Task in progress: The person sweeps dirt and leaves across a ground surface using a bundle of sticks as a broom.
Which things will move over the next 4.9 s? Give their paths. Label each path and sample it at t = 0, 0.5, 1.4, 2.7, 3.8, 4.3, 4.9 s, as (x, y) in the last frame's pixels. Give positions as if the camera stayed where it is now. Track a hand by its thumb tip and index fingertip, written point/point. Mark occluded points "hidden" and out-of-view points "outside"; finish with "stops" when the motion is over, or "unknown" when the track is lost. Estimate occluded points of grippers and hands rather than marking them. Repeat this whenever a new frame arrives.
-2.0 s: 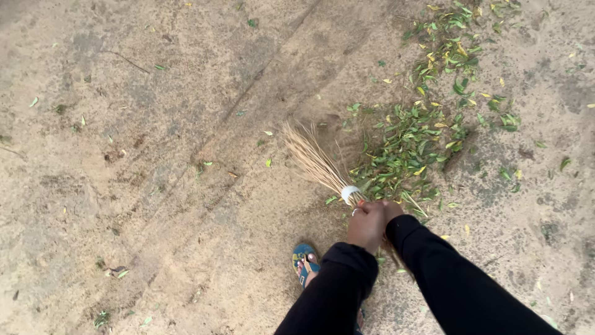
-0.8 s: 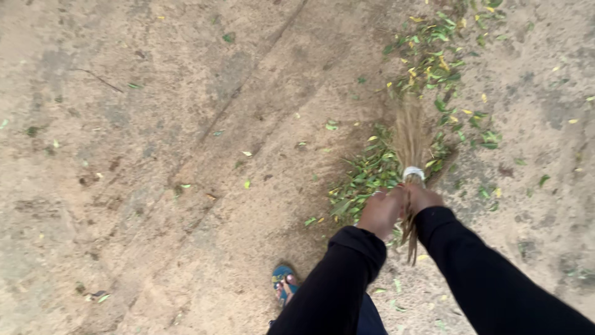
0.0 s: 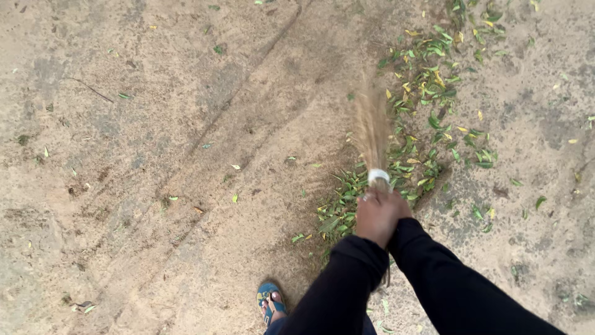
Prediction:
stick broom with white band: (377, 172) (382, 158) (423, 121) (366, 63) (432, 31) (404, 35) (397, 38)
left hand: (394, 197)/(386, 197) (406, 170)/(404, 178) (389, 124)/(377, 132) (395, 58)/(397, 75) (451, 17)/(430, 44) (430, 20)/(425, 43) (432, 11)/(419, 35)
right hand: (369, 205)/(368, 206) (390, 188)/(391, 186) (418, 135)/(413, 148) (385, 84)/(376, 97) (436, 66)/(436, 74) (418, 57)/(410, 65) (405, 72)/(403, 76)

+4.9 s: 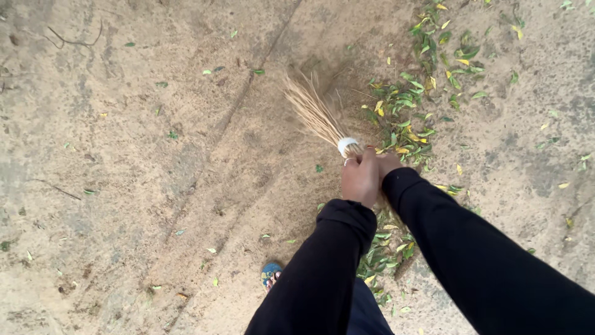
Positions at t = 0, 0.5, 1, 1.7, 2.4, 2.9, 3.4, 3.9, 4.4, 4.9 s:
stick broom with white band: (345, 143) (409, 121) (406, 105) (403, 90) (371, 80) (382, 66) (435, 61) (385, 60) (441, 27) (462, 31)
left hand: (369, 150)/(363, 157) (409, 134)/(389, 137) (418, 118)/(416, 133) (401, 99)/(384, 118) (380, 79)/(389, 95) (401, 66)/(392, 83) (422, 43)/(425, 79) (423, 42)/(423, 67) (461, 39)/(454, 51) (485, 20)/(478, 40)
right hand: (363, 165)/(363, 162) (404, 153)/(411, 153) (414, 123)/(410, 141) (406, 110)/(407, 129) (382, 96)/(384, 119) (392, 106)/(393, 110) (428, 93)/(426, 106) (399, 87)/(398, 89) (440, 58)/(441, 68) (460, 56)/(461, 70)

